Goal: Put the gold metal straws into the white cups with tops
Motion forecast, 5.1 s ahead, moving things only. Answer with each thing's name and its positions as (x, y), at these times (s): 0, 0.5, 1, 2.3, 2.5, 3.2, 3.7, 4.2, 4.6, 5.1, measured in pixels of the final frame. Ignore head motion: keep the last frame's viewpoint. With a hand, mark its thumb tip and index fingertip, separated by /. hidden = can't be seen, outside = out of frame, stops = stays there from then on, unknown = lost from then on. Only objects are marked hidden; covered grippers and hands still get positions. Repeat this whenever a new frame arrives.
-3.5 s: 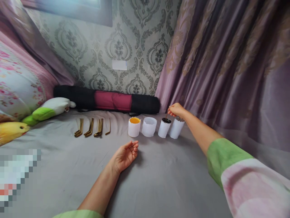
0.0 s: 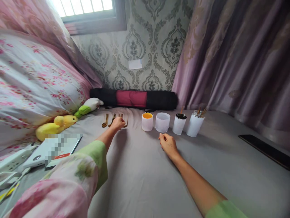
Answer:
gold metal straw: (127, 121) (127, 121) hidden hidden (132, 121) (137, 125) (137, 124) (140, 118) (152, 119) (163, 123)

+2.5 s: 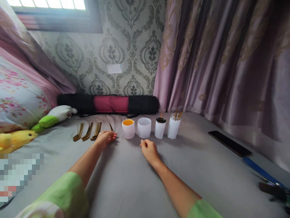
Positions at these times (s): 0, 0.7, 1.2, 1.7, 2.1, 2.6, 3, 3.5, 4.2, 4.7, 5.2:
gold metal straw: (112, 129) (117, 133) (116, 133) (118, 126) (131, 126) (143, 129) (144, 135) (143, 137) (144, 138) (146, 134) (145, 135)
left hand: (115, 133)/(114, 132) (123, 137)/(123, 136) (125, 139)/(126, 138) (128, 143)/(130, 138) (134, 148)/(138, 143) (135, 151)/(140, 147) (134, 152)/(139, 149) (136, 153)/(140, 153) (136, 152)/(140, 150) (138, 149)/(140, 149) (139, 151)/(141, 149)
right hand: (143, 141)/(140, 147) (142, 141)/(141, 147) (142, 141)/(141, 147) (141, 141)/(140, 146) (142, 141)/(140, 145) (143, 139)/(140, 142) stops

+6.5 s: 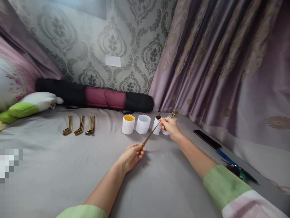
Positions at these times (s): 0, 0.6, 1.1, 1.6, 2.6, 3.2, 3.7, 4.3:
gold metal straw: (151, 134) (160, 125) (169, 112) (171, 107) (164, 111) (163, 114) stops
left hand: (144, 146)/(143, 145) (140, 144)/(141, 143) stops
right hand: (161, 118)/(160, 121) (171, 110)/(170, 113) (180, 98)/(179, 101) (180, 93)/(179, 97) (167, 102)/(167, 105) (164, 107)/(164, 110) (164, 108)/(162, 111) (161, 109)/(162, 112)

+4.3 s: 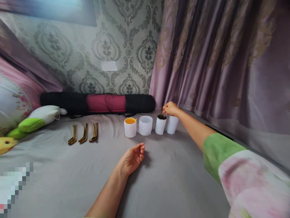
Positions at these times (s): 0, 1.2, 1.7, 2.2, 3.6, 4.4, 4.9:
left hand: (142, 146)/(143, 144) (141, 145)/(142, 144) (141, 145)/(142, 144) (141, 145)/(143, 144) (133, 139)/(134, 140) (118, 132)/(116, 132) (98, 131)/(97, 131)
right hand: (162, 108)/(163, 111) (160, 108)/(160, 109) (162, 106)/(163, 110) (164, 105)/(164, 107) (143, 137)/(142, 141) stops

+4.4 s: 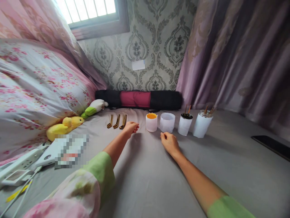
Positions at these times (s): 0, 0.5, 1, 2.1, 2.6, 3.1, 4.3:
gold metal straw: hidden hidden hidden hidden (119, 118) hidden (141, 128)
left hand: (140, 125)/(139, 125) (125, 122)/(125, 122) (125, 125)/(124, 125) unknown

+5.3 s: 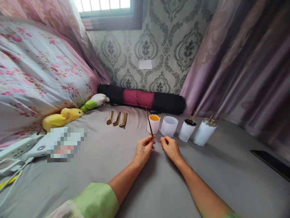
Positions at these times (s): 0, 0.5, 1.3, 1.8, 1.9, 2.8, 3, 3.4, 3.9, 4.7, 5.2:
gold metal straw: (150, 123) (159, 122) (166, 129) (167, 130) (168, 130) (174, 143) (175, 144) (202, 128) (242, 110) (225, 117) (218, 121)
left hand: (155, 141)/(156, 137) (157, 144)/(161, 140) (160, 147)/(163, 147) (161, 148)/(162, 144) (160, 147)/(161, 144) (162, 150)/(163, 149) (162, 149)/(163, 149) (157, 145)/(159, 145) stops
right hand: (162, 138)/(160, 141) (162, 136)/(159, 138) (163, 133)/(162, 138) (165, 134)/(162, 137) (165, 134)/(162, 137) (196, 133)/(193, 135) (198, 134)/(195, 137) (236, 118)/(234, 123) outside/(279, 103) (241, 103)/(242, 107) (226, 110)/(224, 115)

